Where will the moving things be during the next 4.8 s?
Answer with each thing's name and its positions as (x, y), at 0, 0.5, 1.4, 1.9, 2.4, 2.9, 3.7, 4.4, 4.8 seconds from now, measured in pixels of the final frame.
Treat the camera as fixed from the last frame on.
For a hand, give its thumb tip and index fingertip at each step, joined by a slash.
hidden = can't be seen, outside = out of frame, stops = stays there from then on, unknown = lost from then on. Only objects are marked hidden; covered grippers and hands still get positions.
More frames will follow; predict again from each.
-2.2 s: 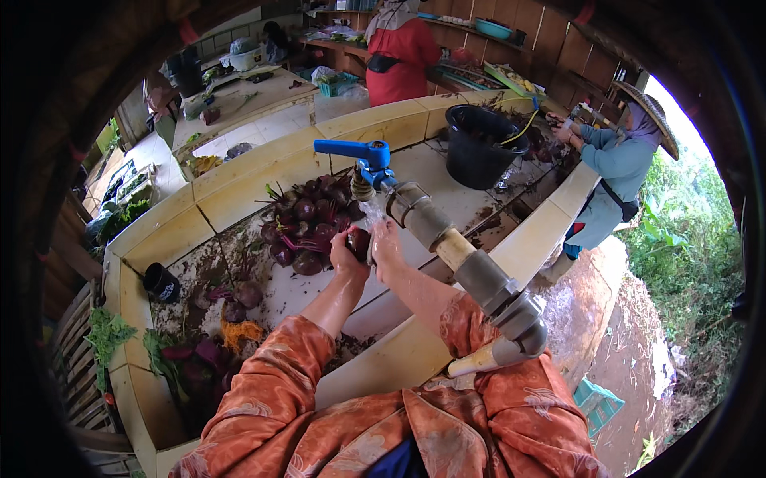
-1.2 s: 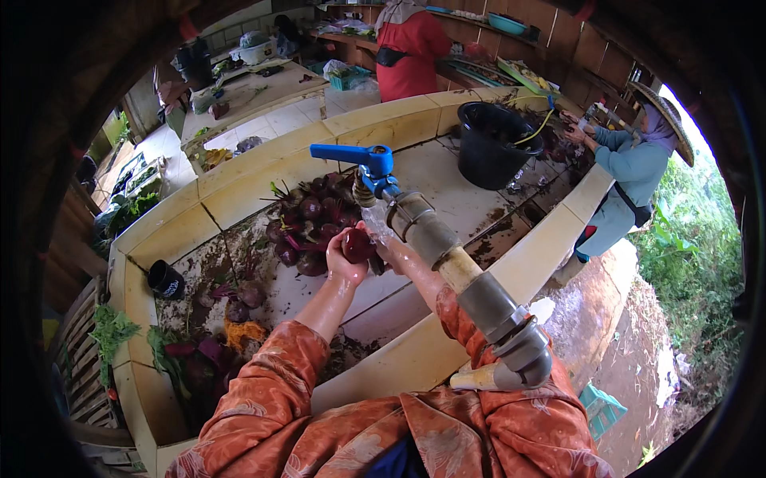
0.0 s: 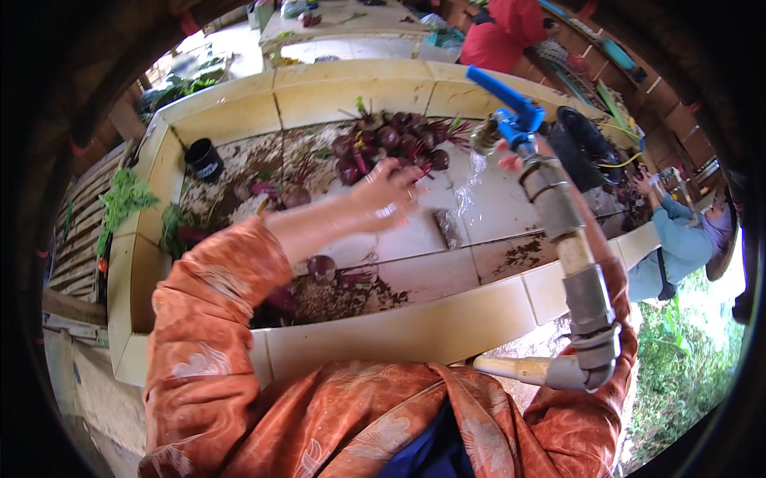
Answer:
dark red beetroot with stalks: (321, 268) (327, 275) (448, 190) (451, 199) (468, 204) (458, 194) (487, 200) (464, 216) (464, 201)
dark scrubbing pad: (448, 228) (440, 223) (456, 197) (455, 204) hidden hidden hidden hidden hidden
left hand: (402, 220)/(413, 207) (332, 288)/(346, 266) (446, 167)/(456, 171) (455, 174)/(458, 179) (462, 174)/(460, 166) (455, 163)/(469, 174) (478, 170)/(479, 171) (457, 189)/(462, 193) (450, 179)/(457, 192)
right hand: (504, 159)/(495, 144) (439, 234)/(435, 213) (460, 170)/(466, 158) (464, 175)/(469, 163) (470, 174)/(466, 167) (472, 183)/(477, 173) (505, 175)/(489, 177) (467, 187)/(469, 181) (476, 184)/(477, 172)

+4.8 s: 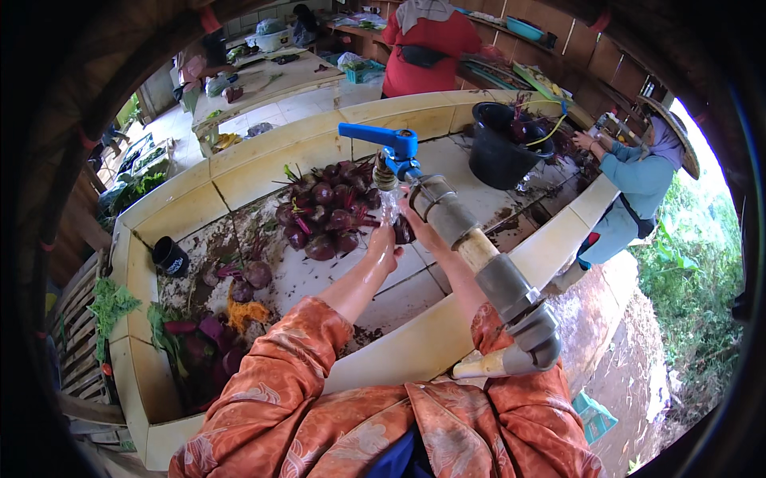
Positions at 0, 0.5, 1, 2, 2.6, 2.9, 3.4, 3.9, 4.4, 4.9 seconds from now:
dark red beetroot with stalks: (401, 231) (385, 229) (397, 231) (396, 239) (403, 228) (401, 230) (406, 228) (390, 228) (404, 224) (403, 229)
left hand: (389, 213)/(399, 222) (377, 206)/(395, 204) (380, 210)/(390, 207) (389, 214)/(403, 221) (394, 205)/(405, 209) (392, 213)/(401, 215) (400, 207)/(408, 206) (385, 202)/(403, 199) (390, 204)/(390, 205) (393, 204)/(410, 211)
right hand: (408, 211)/(408, 199) (395, 205)/(397, 195) (398, 207)/(397, 200) (399, 208)/(400, 199) (424, 200)/(419, 197) (408, 205)/(405, 194) (420, 198)/(411, 201) (413, 201)/(411, 190) (403, 210)/(401, 201) (416, 205)/(414, 198)

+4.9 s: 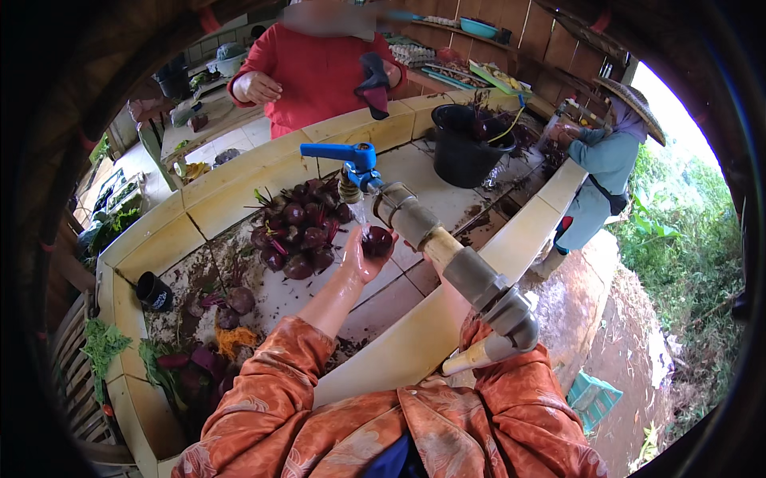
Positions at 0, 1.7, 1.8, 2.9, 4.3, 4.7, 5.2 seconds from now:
dark red beetroot with stalks: (376, 241) hidden hidden hidden (419, 284) (424, 284) (429, 282)
left hand: (363, 218)/(381, 223) (398, 247)/(407, 253) (397, 250)/(403, 257) (403, 247)/(424, 267) (419, 256)/(429, 275) (428, 257)/(436, 276) (435, 257)/(442, 274)
right hand: (385, 216)/(383, 210) (402, 252)/(410, 245) (402, 248)/(411, 239) (409, 242)/(415, 241) (421, 245)/(416, 231) (435, 248)/(435, 240) (430, 243)/(431, 235)

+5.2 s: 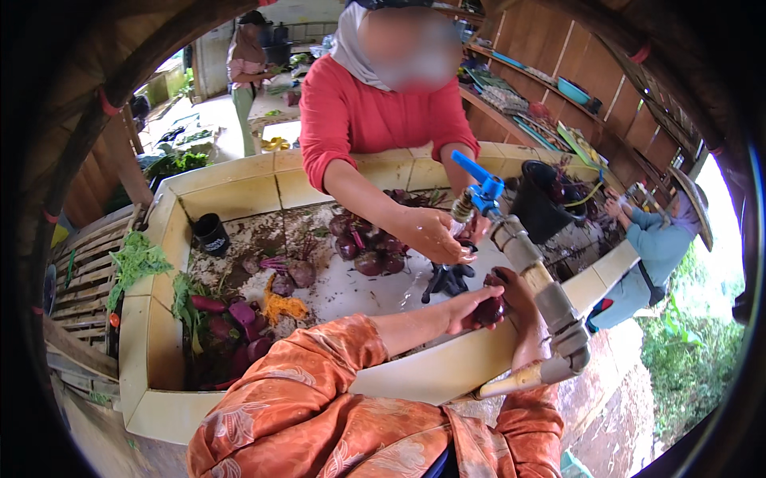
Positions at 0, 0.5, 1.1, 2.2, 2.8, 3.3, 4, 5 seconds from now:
dark red beetroot with stalks: (487, 310) (488, 309) (487, 307) (487, 307) (482, 307) (430, 294) (420, 272) (425, 269)
left hand: (501, 289)/(500, 306) (499, 287)/(499, 305) (498, 287)/(498, 306) (495, 285)/(497, 306) (487, 283)/(491, 303) (423, 274)/(436, 288) (410, 261)/(432, 265) (420, 247)/(430, 252)
right hand: (492, 278)/(493, 272) (492, 278)/(495, 272) (491, 280)/(494, 274) (489, 278)/(492, 272) (487, 278)/(491, 273) (494, 268)/(492, 266) (424, 274)/(433, 254) (448, 254)/(450, 244)

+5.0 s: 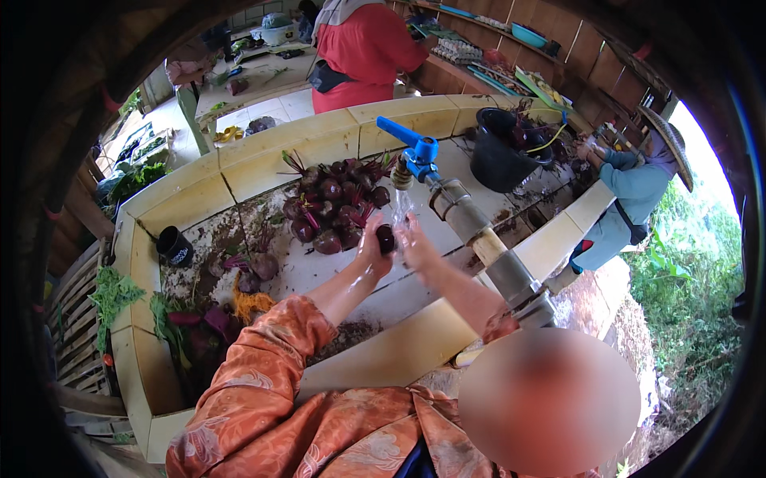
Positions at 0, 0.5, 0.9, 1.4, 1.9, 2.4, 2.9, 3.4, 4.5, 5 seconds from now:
dark red beetroot with stalks: (385, 239) (388, 258) (380, 242) (510, 129) hidden hidden hidden hidden hidden hidden
dark red beetroot with pink stalks: hidden hidden hidden hidden (355, 224) hidden hidden hidden (378, 252) (378, 232)
left hand: (376, 218)/(388, 221) (381, 237)/(382, 235) (368, 232)/(381, 234) (348, 218)/(333, 211) (370, 227)/(363, 221) (382, 226)/(393, 233) (375, 229)/(383, 231) (367, 243)/(372, 241) (367, 240)/(375, 240) (368, 211)/(378, 218)
right hand: (406, 220)/(408, 209) (407, 211)/(395, 219) (386, 240)/(381, 238) (502, 123)/(508, 117) (390, 262)/(380, 238) (388, 236)/(382, 223) (374, 244)/(373, 228) (378, 253)/(377, 241) (394, 261)/(393, 243) (409, 231)/(402, 219)

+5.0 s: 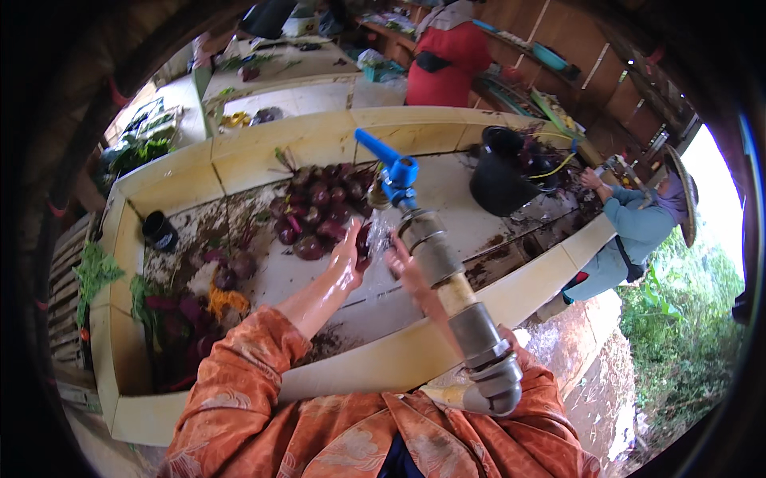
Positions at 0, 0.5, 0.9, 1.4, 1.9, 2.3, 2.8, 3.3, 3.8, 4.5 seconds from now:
dark red beetroot with pink stalks: (361, 244) (361, 270) (362, 270) (356, 264) (352, 267) (355, 268) (357, 254) (359, 263) (355, 252) (359, 265)
left hand: (353, 221)/(363, 229) (365, 243)/(370, 249) (359, 247)/(371, 254) (361, 239)/(371, 242) (353, 250)/(359, 248) (360, 251)/(364, 249) (352, 231)/(359, 238) (348, 249)/(356, 252) (346, 232)/(360, 241) (352, 243)/(365, 248)
right hand: (391, 248)/(386, 235) (369, 265)/(366, 249) (372, 266)/(370, 245) (383, 251)/(385, 232) (365, 274)/(368, 246) (365, 276)/(367, 251) (383, 261)/(385, 238) (377, 266)/(384, 248) (380, 246)/(374, 238) (383, 258)/(380, 253)

